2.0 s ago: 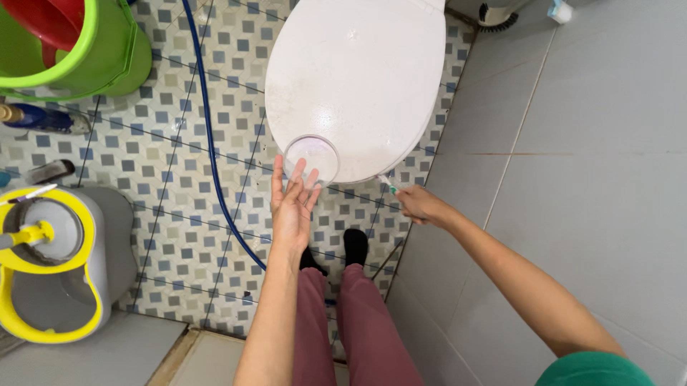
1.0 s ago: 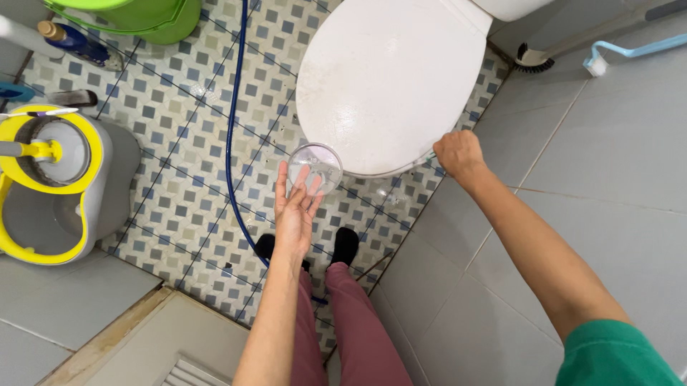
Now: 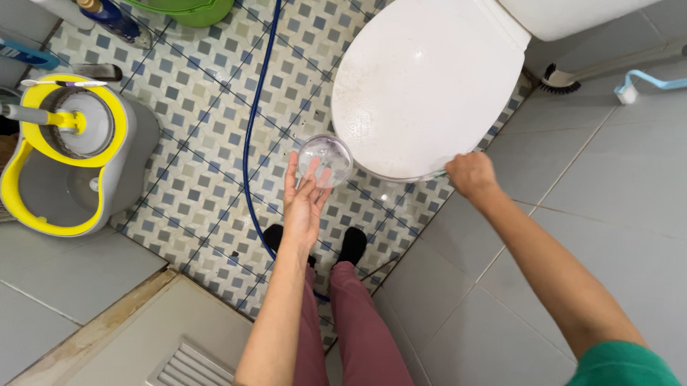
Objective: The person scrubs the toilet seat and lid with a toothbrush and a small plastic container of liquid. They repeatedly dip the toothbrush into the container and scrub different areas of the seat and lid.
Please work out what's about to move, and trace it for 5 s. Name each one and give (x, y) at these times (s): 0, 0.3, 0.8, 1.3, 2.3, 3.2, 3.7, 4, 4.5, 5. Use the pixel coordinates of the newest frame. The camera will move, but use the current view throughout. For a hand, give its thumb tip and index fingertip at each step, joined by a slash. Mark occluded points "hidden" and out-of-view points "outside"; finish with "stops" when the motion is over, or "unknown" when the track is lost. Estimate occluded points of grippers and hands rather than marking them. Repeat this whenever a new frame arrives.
green and white toothbrush: (444, 172) (393, 170) (371, 166) (362, 159) (346, 136) (351, 148) (339, 125) (330, 101) (331, 89) (329, 83)
small clear round plastic container: (325, 162) (318, 169) (295, 166) (275, 155) (251, 135) (241, 127) (234, 113) (221, 105) (227, 85) (245, 50)
left hand: (309, 178)/(294, 154) (304, 183)/(289, 160) (280, 182)/(266, 159) (259, 170)/(245, 149) (237, 150)/(224, 128) (226, 141)/(215, 121) (216, 125)/(207, 105) (202, 119)/(195, 97) (209, 96)/(200, 77) (226, 62)/(218, 44)
right hand: (456, 173)/(464, 178) (407, 172)/(406, 170) (385, 166)/(383, 165) (376, 163)/(378, 165) (358, 147)/(361, 146) (361, 147)/(364, 149) (344, 131)/(349, 133) (342, 113)/(346, 109) (342, 99)/(347, 98) (338, 89)/(343, 92)

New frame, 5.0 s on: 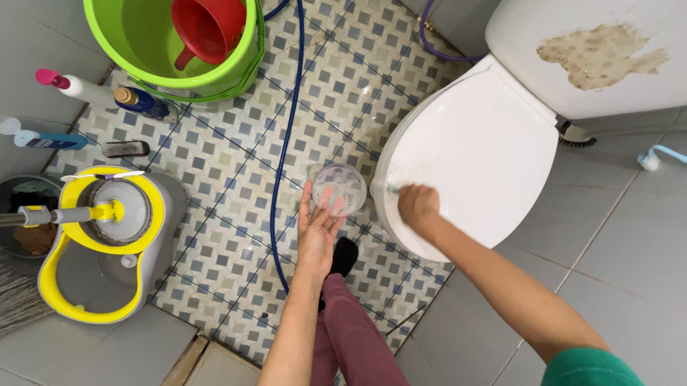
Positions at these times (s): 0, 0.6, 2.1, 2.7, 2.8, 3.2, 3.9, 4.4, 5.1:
green and white toothbrush: (397, 191) (395, 190) (405, 148) (413, 144) (445, 117) (426, 131) (477, 99) (398, 183) (441, 257)
small clear round plastic container: (339, 190) (349, 177) (385, 108) (378, 84) (375, 83) (371, 77) (360, 85) (356, 102) (367, 178)
left hand: (324, 205)/(310, 182) (335, 192)/(319, 169) (370, 117)/(358, 95) (360, 88)/(355, 67) (355, 86)/(352, 66) (352, 77)/(349, 58) (340, 86)/(339, 67) (338, 104)/(336, 84) (346, 181)/(345, 155)
right hand: (408, 198)/(410, 198) (410, 198)/(414, 198) (417, 160)/(419, 158) (420, 153)/(425, 155) (446, 129)/(453, 137) (434, 138)/(439, 143) (480, 112)/(484, 118) (404, 191)/(407, 200) (448, 267)/(449, 260)

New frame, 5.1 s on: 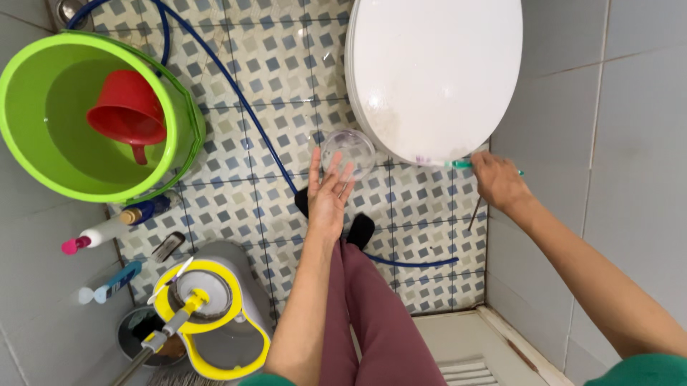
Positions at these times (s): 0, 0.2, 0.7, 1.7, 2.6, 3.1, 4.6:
green and white toothbrush: (466, 164) (439, 148) (425, 159) (518, 161) outside outside outside
small clear round plastic container: (349, 154) (362, 167) (359, 178) (329, 152) outside outside outside
white toilet lid: (438, 59) (438, 59) (448, 64) (488, 37) outside outside outside
left hand: (333, 172)/(317, 149) (348, 183)/(332, 160) (346, 194)/(328, 171) (310, 181)/(284, 143) outside outside outside
right hand: (477, 169)/(474, 162) (437, 168)/(447, 152) (435, 170)/(435, 156) (539, 130)/(528, 112) outside outside outside

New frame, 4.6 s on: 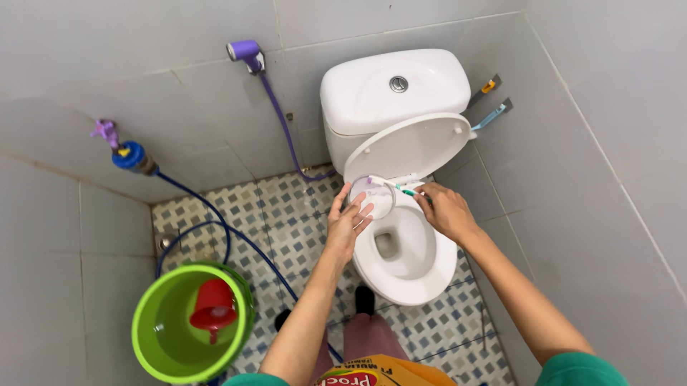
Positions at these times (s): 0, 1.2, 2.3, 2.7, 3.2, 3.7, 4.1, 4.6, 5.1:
green and white toothbrush: (409, 192) (380, 203) (386, 119) (384, 122) (369, 122) (383, 128) (388, 129) (388, 115) (364, 114)
small clear round plastic container: (371, 197) (348, 190) (344, 156) (341, 152) (340, 145) stops
left hand: (355, 205)/(348, 185) (334, 187)/(337, 168) (327, 153)/(326, 136) (324, 151)/(316, 133) (323, 145)/(316, 130) (324, 142)/(328, 138) stops
right hand: (417, 197)/(419, 195) (380, 208)/(382, 211) (384, 129)/(385, 131) (382, 134)/(383, 133) (374, 138)/(373, 135) (384, 137)/(384, 135) (384, 139)/(384, 136) (382, 123)/(383, 125) (359, 128)/(364, 126)

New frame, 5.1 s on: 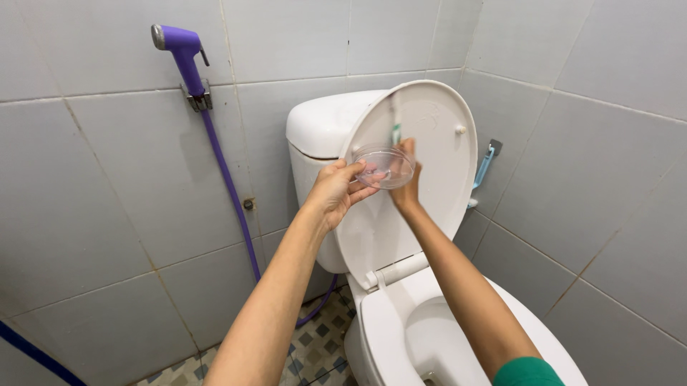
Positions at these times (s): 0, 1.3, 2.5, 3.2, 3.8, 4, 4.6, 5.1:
green and white toothbrush: (396, 135) (441, 128) (392, 136) (426, 141) (416, 120) (389, 139) (424, 143) (434, 149)
small clear round plastic container: (383, 167) (375, 181) (362, 177) (365, 165) (362, 161) (359, 164) (362, 166) (375, 166)
left hand: (361, 161)/(368, 163) (345, 179)/(334, 167) (339, 172)/(327, 163) (336, 155)/(337, 151) (334, 154)/(332, 151) (331, 156)/(335, 151) (335, 160)/(326, 156) (349, 158)/(339, 154)
right hand: (392, 155)/(399, 152) (443, 139)/(444, 143) (398, 148)/(400, 149) (427, 154)/(428, 154) (418, 133)/(418, 139) (399, 151)/(399, 153) (428, 153)/(429, 157) (436, 159)/(437, 162)

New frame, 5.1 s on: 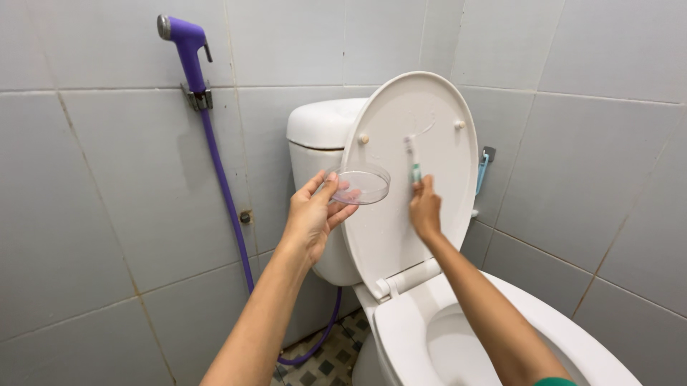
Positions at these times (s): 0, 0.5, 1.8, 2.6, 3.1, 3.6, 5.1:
green and white toothbrush: (416, 174) (431, 164) (434, 164) (434, 139) (437, 138) (476, 144) (499, 130)
small clear round plastic container: (359, 184) (378, 183) (403, 164) (410, 161) (406, 167) (404, 170) (408, 173)
left hand: (332, 175)/(322, 173) (355, 174)/(344, 173) (383, 151)/(373, 152) (390, 151)/(381, 149) (386, 156)/(375, 156) (384, 158)/(370, 160) (390, 162)/(374, 161)
right hand: (418, 183)/(419, 187) (432, 173)/(433, 177) (435, 179)/(435, 175) (432, 161)/(436, 158) (439, 151)/(441, 157) (486, 158)/(481, 157) (507, 142)/(498, 133)

